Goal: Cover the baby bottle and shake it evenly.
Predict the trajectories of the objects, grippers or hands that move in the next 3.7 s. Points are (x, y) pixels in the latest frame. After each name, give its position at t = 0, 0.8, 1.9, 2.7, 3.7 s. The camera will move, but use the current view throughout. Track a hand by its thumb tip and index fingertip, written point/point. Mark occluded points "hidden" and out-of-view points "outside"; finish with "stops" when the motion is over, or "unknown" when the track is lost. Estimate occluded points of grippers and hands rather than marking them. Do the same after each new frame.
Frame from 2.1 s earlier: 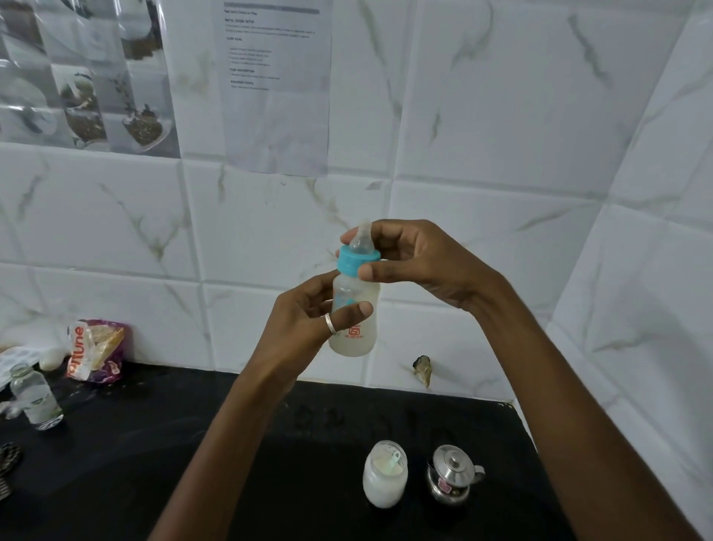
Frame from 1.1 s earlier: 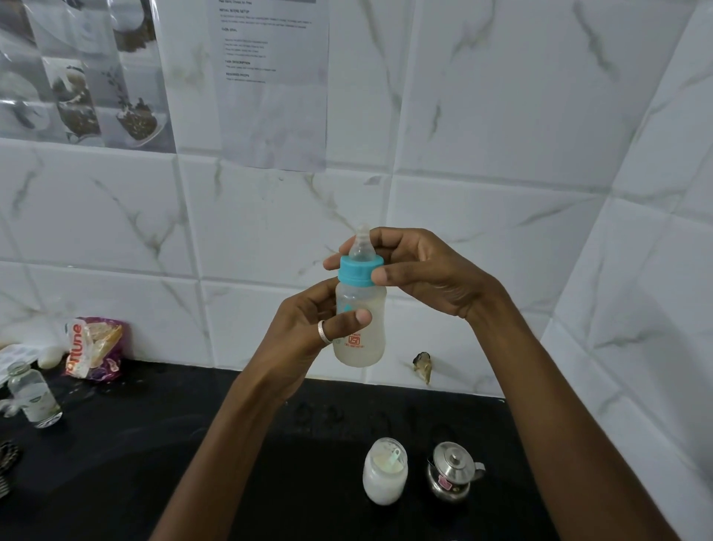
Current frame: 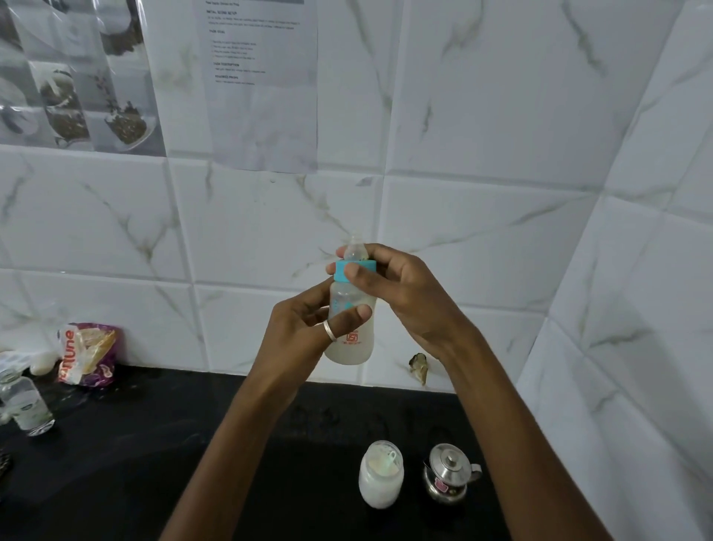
left hand: (363, 308)/(358, 282) (360, 307)/(353, 278) (361, 312)/(355, 288) (358, 316)/(343, 280) (358, 310)/(357, 286)
right hand: (349, 264)/(343, 250) (339, 266)/(346, 245) (345, 274)/(351, 260) (340, 284)/(358, 265) (344, 264)/(341, 245)

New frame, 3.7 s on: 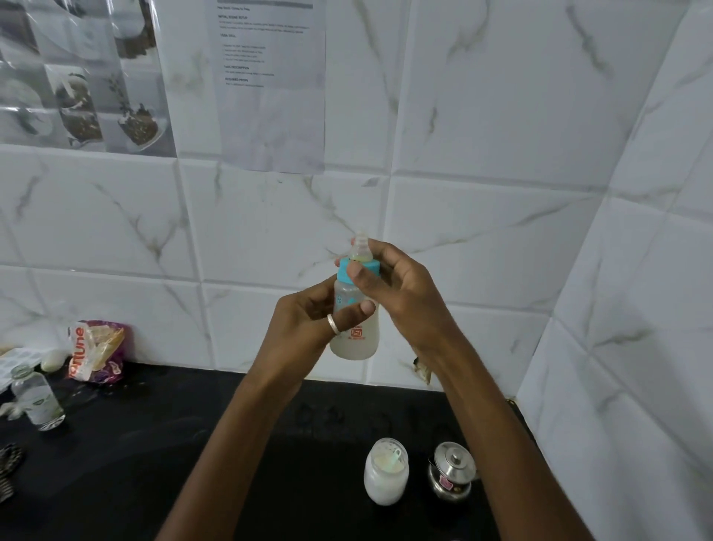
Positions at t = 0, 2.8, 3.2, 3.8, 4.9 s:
baby bottle with blue cap: (355, 307) (371, 299) (385, 295) (391, 288) (362, 309)
left hand: (367, 305)/(366, 283) (343, 324)/(328, 293) (295, 300)/(296, 291) (285, 306)/(290, 299) (262, 290)/(271, 290)
right hand: (353, 260)/(351, 243) (360, 284)/(361, 280) (378, 284)/(374, 280) (378, 285)/(387, 268) (345, 300)/(364, 291)

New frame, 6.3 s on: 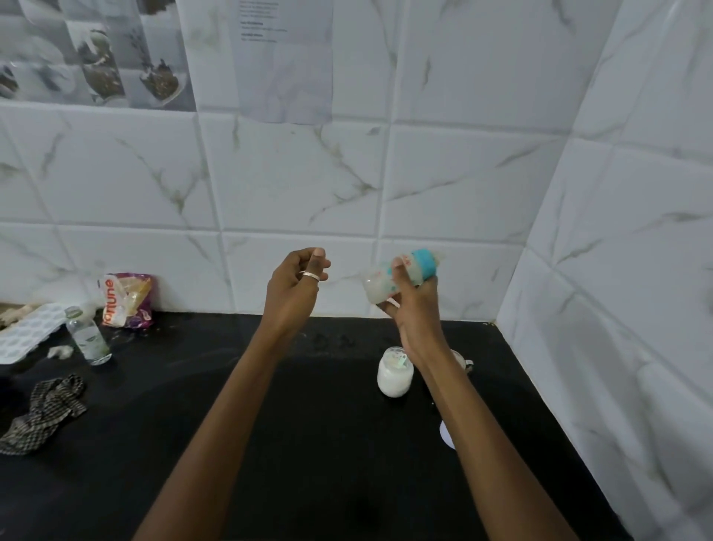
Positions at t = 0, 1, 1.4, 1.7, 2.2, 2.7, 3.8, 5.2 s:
baby bottle with blue cap: (401, 276) (361, 281) (389, 267) (382, 270) (393, 267) (381, 270) (385, 257) (396, 256)
left hand: (318, 248)/(322, 252) (290, 248)/(300, 253) (288, 249)/(298, 253) (290, 246)/(301, 251) (294, 244)/(303, 249) (292, 241)/(303, 247) (291, 242)/(302, 247) (284, 243)/(295, 245)
right hand: (390, 265)/(400, 262) (357, 267)/(370, 261) (378, 254)/(389, 254) (372, 257)/(384, 256) (382, 256)/(392, 255) (376, 256)/(384, 254) (378, 241)/(384, 243) (390, 243)/(396, 243)

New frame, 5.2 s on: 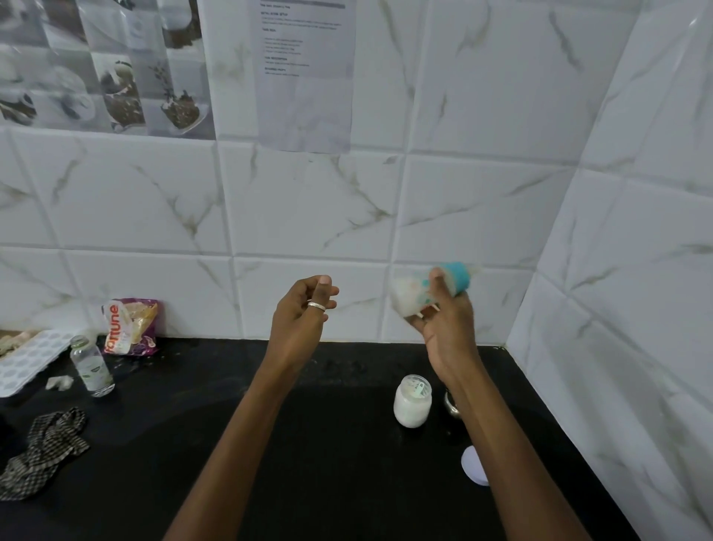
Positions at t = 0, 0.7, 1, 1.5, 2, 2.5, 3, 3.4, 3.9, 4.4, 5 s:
baby bottle with blue cap: (430, 288) (411, 295) (410, 295) (419, 284) (430, 278) (435, 278) (426, 284) (415, 293) (430, 283) (442, 278) (425, 281)
right hand: (426, 276)/(427, 274) (410, 278)/(413, 276) (411, 278)/(412, 274) (418, 268)/(418, 265) (425, 263)/(427, 263) (429, 264)/(432, 266) (425, 269)/(426, 270) (414, 273)/(414, 272) (428, 267)/(429, 269) (438, 263)/(438, 264) (424, 264)/(427, 261)

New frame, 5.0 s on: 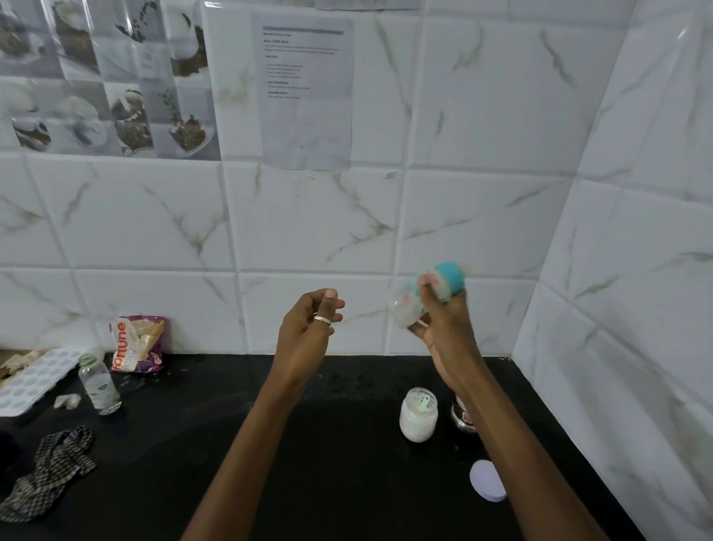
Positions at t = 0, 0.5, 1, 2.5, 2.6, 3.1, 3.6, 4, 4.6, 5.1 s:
baby bottle with blue cap: (426, 294) (439, 291) (425, 293) (433, 147) (465, 127) (461, 132) (436, 170) (467, 151) (437, 187) (467, 173)
left hand: (328, 291)/(337, 292) (324, 292)/(332, 291) (327, 280)/(337, 282) (345, 90)/(358, 102) (345, 89)/(358, 103) (344, 90)/(356, 106) (339, 87)/(358, 109) (333, 98)/(352, 119) (337, 120)/(356, 136) (337, 127)/(356, 142)
right hand: (423, 279)/(427, 275) (435, 275)/(435, 277) (428, 275)/(428, 276) (450, 110)/(440, 113) (472, 95)/(463, 104) (466, 102)/(462, 106) (443, 143)/(441, 143) (474, 121)/(466, 128) (451, 156)/(443, 159) (470, 150)/(467, 154)

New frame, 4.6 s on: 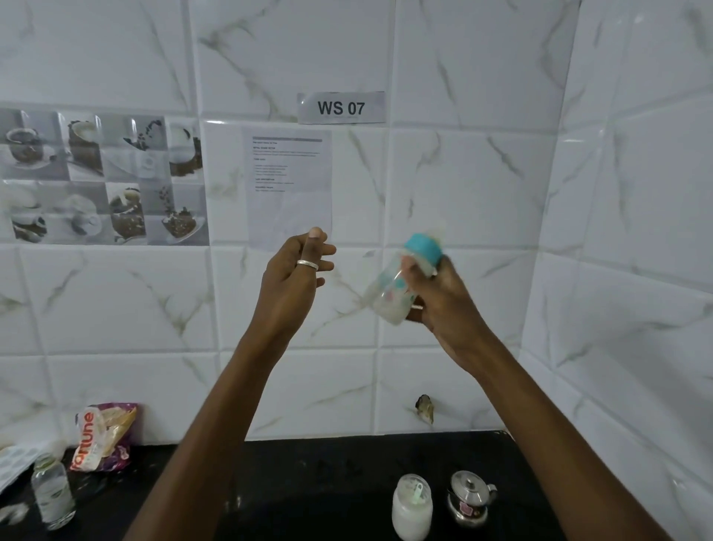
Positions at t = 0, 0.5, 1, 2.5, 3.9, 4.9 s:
baby bottle with blue cap: (403, 279) (429, 265) (427, 265) (403, 292) (403, 296) (390, 310)
left hand: (310, 228)/(328, 237) (310, 233)/(328, 242) (300, 238)/(321, 248) (303, 260)/(320, 267) (317, 275)/(315, 266) (274, 265)/(313, 272)
right hand: (411, 255)/(408, 253) (429, 247)/(428, 247) (428, 246)/(426, 248) (400, 275)/(404, 270) (398, 278)/(402, 275) (389, 294)/(397, 281)

